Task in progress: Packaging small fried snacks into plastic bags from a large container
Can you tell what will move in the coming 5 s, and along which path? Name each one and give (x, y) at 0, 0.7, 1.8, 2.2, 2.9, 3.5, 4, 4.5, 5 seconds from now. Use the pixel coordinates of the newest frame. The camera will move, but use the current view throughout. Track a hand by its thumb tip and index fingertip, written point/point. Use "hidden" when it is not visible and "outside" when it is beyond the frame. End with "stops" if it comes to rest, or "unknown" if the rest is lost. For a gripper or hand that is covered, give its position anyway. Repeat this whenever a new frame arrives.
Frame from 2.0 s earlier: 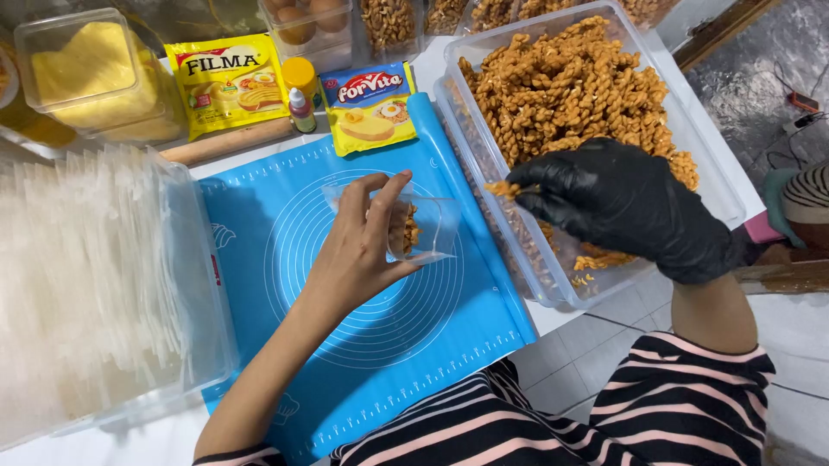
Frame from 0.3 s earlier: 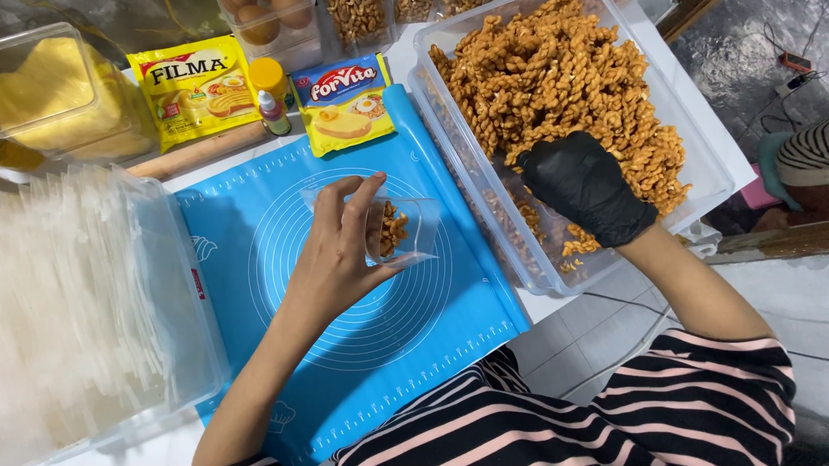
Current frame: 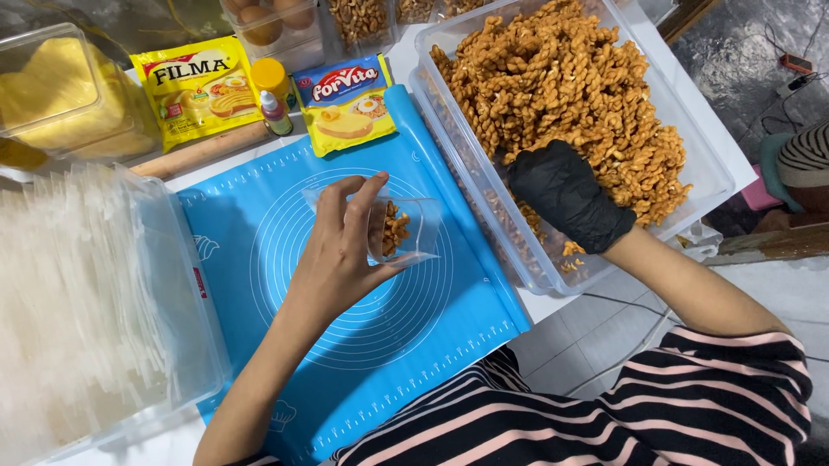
clear zip bag of fried snacks: (390, 228) (378, 227) (355, 222) (342, 236) (339, 196) (348, 202) (356, 196) (354, 201) (356, 203)
pinch of fried twisted snacks: hidden (448, 181) (387, 203) (366, 211) hidden hidden hidden hidden hidden
left hand: (421, 261)/(384, 178) (416, 260)/(376, 176) (396, 248)/(326, 152) (381, 226)/(335, 166) (378, 214)/(285, 125) (385, 224)/(309, 132) (381, 217)/(362, 182) (386, 214)/(368, 183) (382, 216)/(367, 170)
right hand: (503, 171)/(520, 174) (469, 185)/(450, 172) (417, 222)/(379, 192) (393, 210)/(362, 172) (389, 179)/(367, 151) (392, 183)/(369, 153) (393, 174)/(383, 154) (386, 189)/(369, 162) (379, 196)/(367, 176)

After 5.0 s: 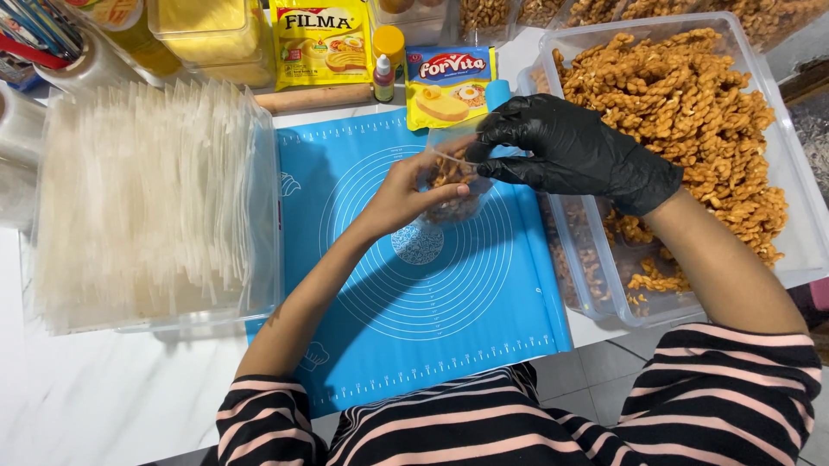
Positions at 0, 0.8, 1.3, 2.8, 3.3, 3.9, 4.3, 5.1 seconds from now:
clear zip bag of fried snacks: (453, 175) (454, 179) (457, 183) (452, 187) (452, 186) (453, 192) stops
left hand: (473, 194)/(470, 148) (472, 190)/(478, 154) (466, 190)/(470, 174) (463, 171)/(463, 160) (460, 160)/(466, 157) (460, 162)/(464, 166) (456, 164)/(459, 166) (447, 164)/(459, 172)
right hand: (482, 172)/(476, 151) (496, 167)/(489, 147) (468, 163)/(457, 159) (504, 181)/(490, 150) (508, 176)/(498, 163) (486, 181)/(480, 171) (483, 182)/(471, 164) (481, 187)/(460, 158)

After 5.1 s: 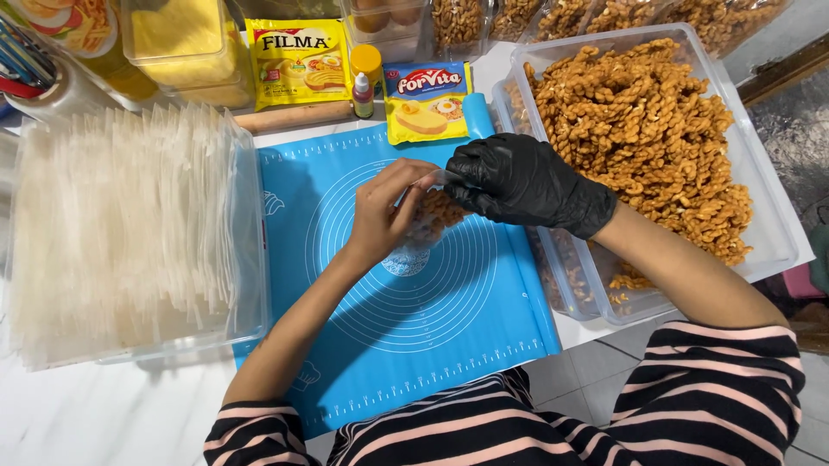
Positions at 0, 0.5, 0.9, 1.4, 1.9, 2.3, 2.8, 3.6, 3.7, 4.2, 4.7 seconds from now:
clear zip bag of fried snacks: (434, 208) (430, 101) (515, 47) outside (590, 1) (581, 1) stops
clear plastic zip bag: hidden hidden hidden hidden hidden hidden hidden (242, 152) (281, 153) (367, 227) (369, 231)
left hand: (428, 176)/(440, 183) (357, 149)/(335, 103) (387, 151)/(363, 105) (411, 156)/(387, 111) (413, 157)/(390, 114) (415, 157)/(391, 113) (388, 176)/(377, 173) (227, 156)/(224, 143) (264, 153)/(267, 139) (401, 190)/(414, 174) (398, 190)/(415, 175)
right hand: (462, 196)/(440, 169) (479, 79)/(481, 73) unknown

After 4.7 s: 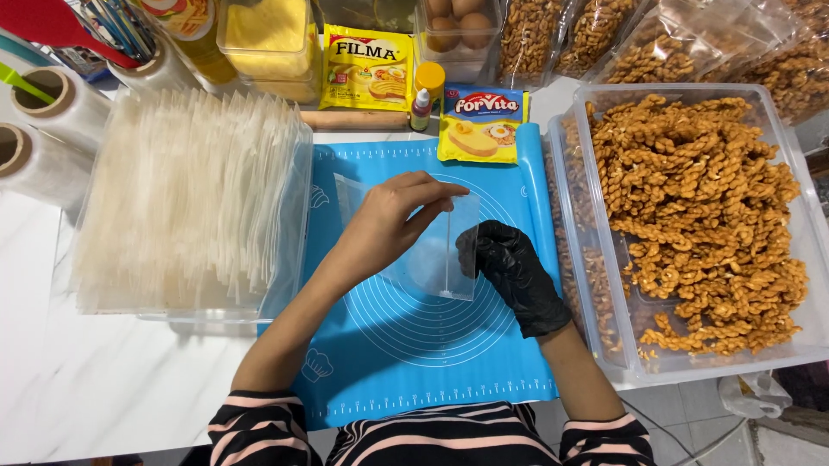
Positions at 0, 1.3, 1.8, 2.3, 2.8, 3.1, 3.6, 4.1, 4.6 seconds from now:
clear plastic zip bag: (409, 238) (491, 172) (487, 171) (459, 174) (422, 208) (422, 207) (408, 207) (415, 206) (405, 203)
left hand: (446, 203)/(465, 191) (477, 235)/(466, 221) (464, 232)/(455, 229) (467, 262)/(484, 220) (453, 257)/(493, 183) (447, 258)/(487, 176) (446, 253)/(504, 207) (453, 249)/(492, 221) (462, 225)/(477, 216)
right hand: (464, 256)/(448, 239) (479, 249)/(477, 225) (484, 229)/(508, 190) (483, 221)/(483, 198) (486, 231)/(503, 198) (477, 236)/(489, 219) (492, 265)/(482, 258) (480, 277)/(483, 250) (472, 266)/(467, 243)

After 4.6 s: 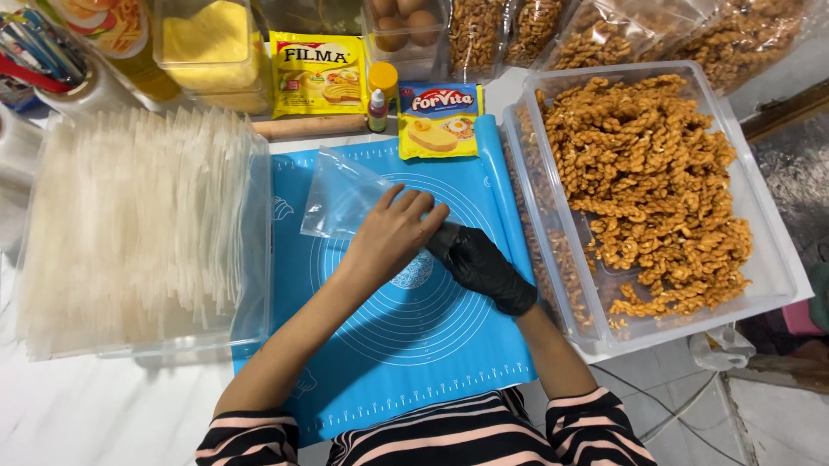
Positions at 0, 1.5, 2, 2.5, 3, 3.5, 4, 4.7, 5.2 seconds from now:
clear plastic zip bag: (369, 207) (399, 217) (409, 225) (408, 226) (410, 224) (419, 225) (421, 224) (416, 226) (414, 227)
pinch of fried twisted snacks: hidden (637, 199) (468, 244) (487, 242) hidden hidden hidden hidden hidden
pinch of fried twisted snacks: hidden hidden hidden hidden hidden (633, 304) (635, 293) (548, 234) (466, 244)
left hand: (426, 223)/(440, 213) (430, 257)/(453, 197) (439, 269)/(456, 196) (441, 272)/(455, 194) (443, 271)/(455, 191) (449, 270)/(457, 195) (450, 269)/(457, 196) (449, 273)/(455, 194) (448, 274)/(455, 189)
right hand: (443, 261)/(436, 240) (627, 210)/(630, 184) (488, 251)/(490, 237) (492, 252)/(483, 232) (517, 260)/(508, 229) (630, 317)/(626, 283) (627, 308)/(622, 278) (574, 247)/(566, 217) (487, 278)/(474, 243)

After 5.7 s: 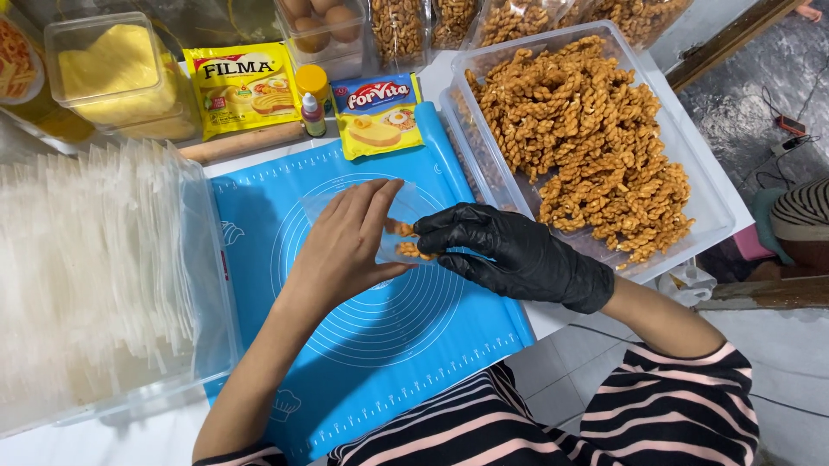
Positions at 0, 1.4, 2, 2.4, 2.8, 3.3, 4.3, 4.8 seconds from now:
pinch of fried twisted snacks: hidden (565, 224) (518, 207) (427, 228) (402, 233) hidden hidden hidden
left hand: (411, 269)/(402, 181) (407, 252)/(404, 179) (420, 265)/(413, 182) (418, 266)/(419, 182) (416, 266)/(419, 183) (413, 263)/(412, 180) stops
right hand: (440, 258)/(418, 239) (565, 228)/(568, 205) (528, 224)/(516, 193) (436, 240)/(429, 222) (434, 247)/(427, 218) (528, 195)/(516, 179) (569, 200)/(568, 173) (589, 190)/(583, 161)

